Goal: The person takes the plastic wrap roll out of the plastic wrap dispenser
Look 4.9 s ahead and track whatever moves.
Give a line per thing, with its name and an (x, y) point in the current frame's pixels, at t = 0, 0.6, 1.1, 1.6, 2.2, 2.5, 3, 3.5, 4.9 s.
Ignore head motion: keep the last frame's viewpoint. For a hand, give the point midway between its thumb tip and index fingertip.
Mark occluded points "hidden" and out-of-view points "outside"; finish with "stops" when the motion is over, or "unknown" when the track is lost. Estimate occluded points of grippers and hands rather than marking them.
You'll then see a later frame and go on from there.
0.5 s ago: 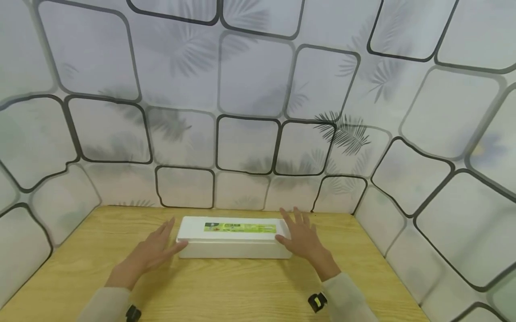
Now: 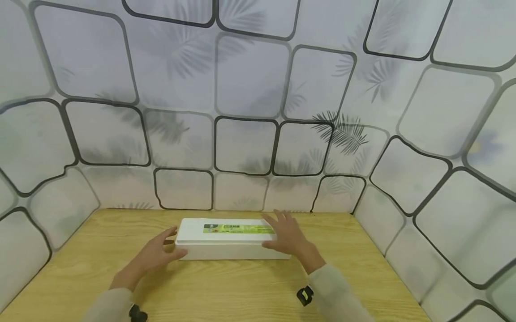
right hand: (263, 229) (252, 233) (248, 235) (248, 236) (247, 238) (247, 238) (247, 238) (247, 238) (248, 231)

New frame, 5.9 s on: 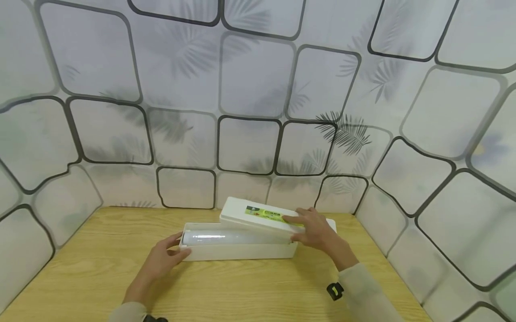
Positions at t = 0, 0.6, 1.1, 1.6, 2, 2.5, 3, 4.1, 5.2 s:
white dispenser lid with green label: (277, 218) (305, 219) (324, 223) (333, 227) (342, 230) (351, 237) (358, 241) (361, 248) (360, 250)
right hand: (286, 228) (312, 227) (329, 231) (337, 233) (346, 236) (353, 242) (358, 246) (360, 251) (331, 235)

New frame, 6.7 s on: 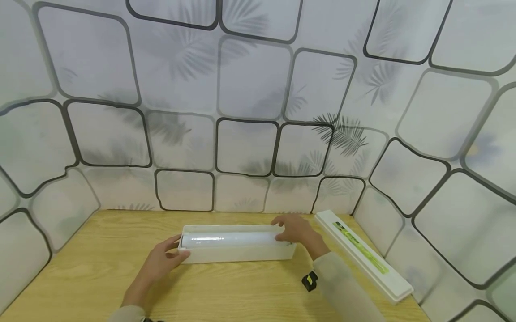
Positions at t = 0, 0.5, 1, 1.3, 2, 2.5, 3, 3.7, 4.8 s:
right hand: (273, 232) (267, 235) (263, 238) (261, 238) (253, 239) (251, 238) (251, 235) (253, 234) (254, 229)

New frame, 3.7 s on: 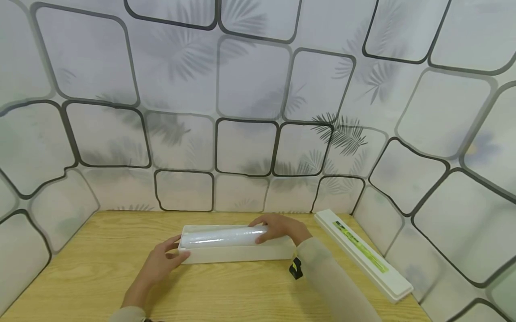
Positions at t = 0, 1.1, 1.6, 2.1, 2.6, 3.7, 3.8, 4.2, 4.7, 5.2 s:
plastic wrap roll: (235, 236) (237, 232) (244, 232) (252, 237) (265, 243) (290, 236) (293, 235) (306, 231) (313, 231) (317, 234)
right hand: (253, 234) (254, 229) (263, 231) (270, 237) (283, 244) (307, 239) (310, 238) (319, 234) (326, 235) (329, 238)

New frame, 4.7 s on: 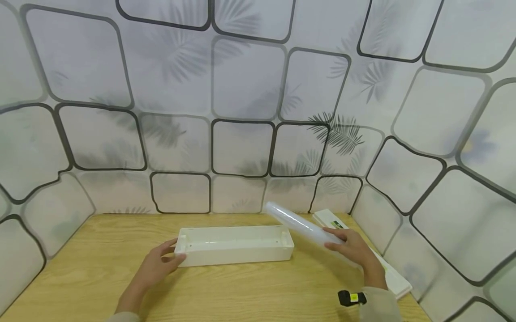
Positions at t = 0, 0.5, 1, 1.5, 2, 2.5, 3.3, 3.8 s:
plastic wrap roll: (310, 232) (314, 235) (315, 239) stops
right hand: (324, 235) (327, 238) (325, 242) (325, 243) (324, 245) (324, 246) (324, 244) (321, 241)

